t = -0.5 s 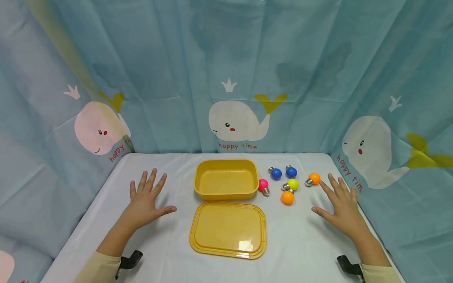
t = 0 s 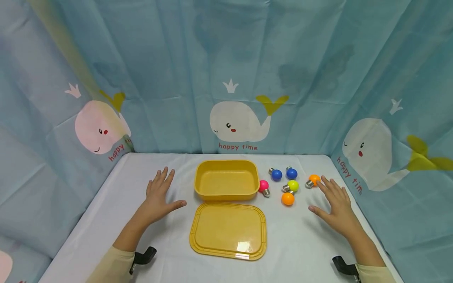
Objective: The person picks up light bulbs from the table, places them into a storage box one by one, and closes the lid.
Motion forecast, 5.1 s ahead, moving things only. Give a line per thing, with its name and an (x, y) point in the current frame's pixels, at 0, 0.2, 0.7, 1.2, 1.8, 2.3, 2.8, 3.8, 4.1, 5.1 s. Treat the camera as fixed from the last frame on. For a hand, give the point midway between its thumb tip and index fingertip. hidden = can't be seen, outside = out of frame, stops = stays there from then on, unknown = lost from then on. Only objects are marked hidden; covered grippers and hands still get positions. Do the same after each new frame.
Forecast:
orange light bulb: (288, 199) (288, 199) (288, 199) (288, 199) (288, 199) (288, 199) (287, 198) (266, 174) (256, 168) (231, 163)
left hand: (174, 188) (178, 185) (189, 185) (196, 186) (195, 187) unknown
right hand: (310, 196) (307, 197) (302, 199) (295, 201) (291, 204) (287, 200) (284, 200) (263, 176) (252, 169) (227, 163)

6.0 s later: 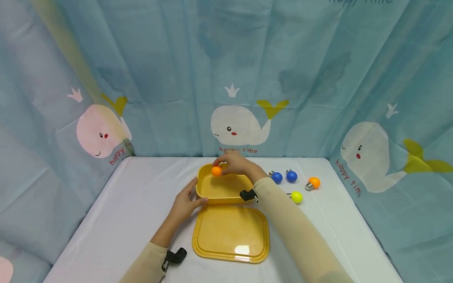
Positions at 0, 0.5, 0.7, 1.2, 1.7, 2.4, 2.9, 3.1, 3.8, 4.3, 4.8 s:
orange light bulb: (217, 171) (211, 176) (210, 178) (206, 180) stops
right hand: (211, 171) (205, 176) (204, 177) (205, 176) (212, 170) (236, 177) (250, 185) (253, 186) (262, 184) (262, 187) (261, 189)

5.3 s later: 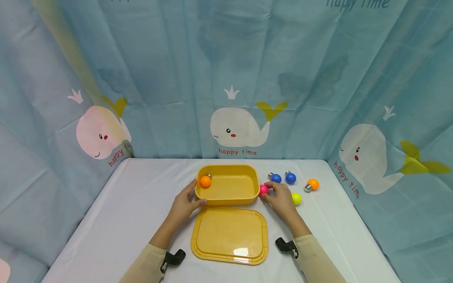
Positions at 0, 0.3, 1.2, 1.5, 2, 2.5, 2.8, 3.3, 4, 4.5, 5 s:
pink light bulb: (264, 190) (265, 189) (264, 177) (257, 169) (243, 165) (231, 166) (225, 168) (220, 174) (218, 178) stops
right hand: (259, 190) (261, 189) (261, 177) (254, 170) (239, 166) (227, 166) (221, 169) (215, 174) (213, 178) (212, 179) (216, 172)

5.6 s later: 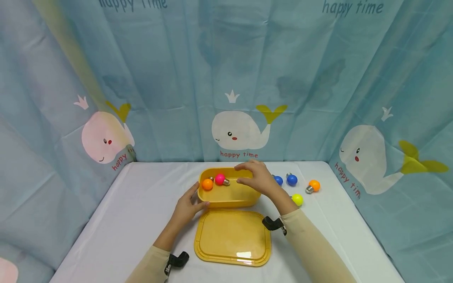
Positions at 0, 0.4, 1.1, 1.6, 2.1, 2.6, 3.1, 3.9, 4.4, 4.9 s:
yellow light bulb: (297, 200) (297, 200) (297, 200) (297, 200) (297, 200) (297, 200) (296, 200) (288, 186) (270, 178) (260, 176)
right hand: (231, 176) (245, 180) (263, 181) (282, 180) (293, 190) (295, 198) (295, 201) (287, 187) (269, 179) (258, 177)

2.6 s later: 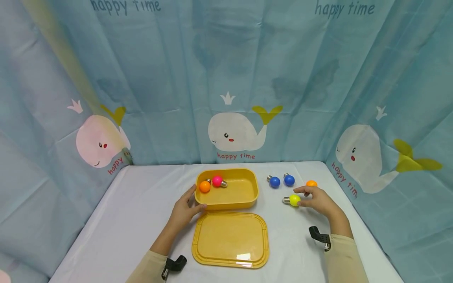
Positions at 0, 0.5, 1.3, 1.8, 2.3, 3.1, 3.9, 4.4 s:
yellow light bulb: (294, 200) (293, 200) (285, 186) (267, 179) (257, 177) (243, 174) (234, 180) (232, 182)
right hand: (293, 199) (292, 201) (284, 188) (266, 180) (255, 178) (240, 174) (231, 180) (229, 181)

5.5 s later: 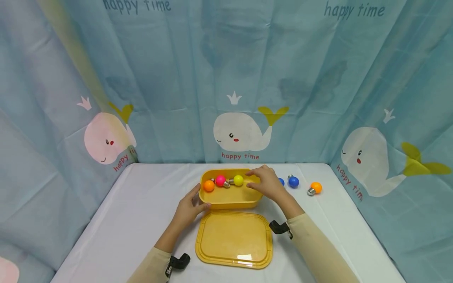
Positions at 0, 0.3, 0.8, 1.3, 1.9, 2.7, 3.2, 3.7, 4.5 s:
orange light bulb: (316, 188) (316, 188) (316, 188) (316, 188) (316, 188) (316, 188) (316, 188) (316, 184) (296, 178)
right hand: (241, 181) (245, 187) (249, 188) (267, 179) (309, 175) (318, 186) (316, 189) (317, 184) (295, 179)

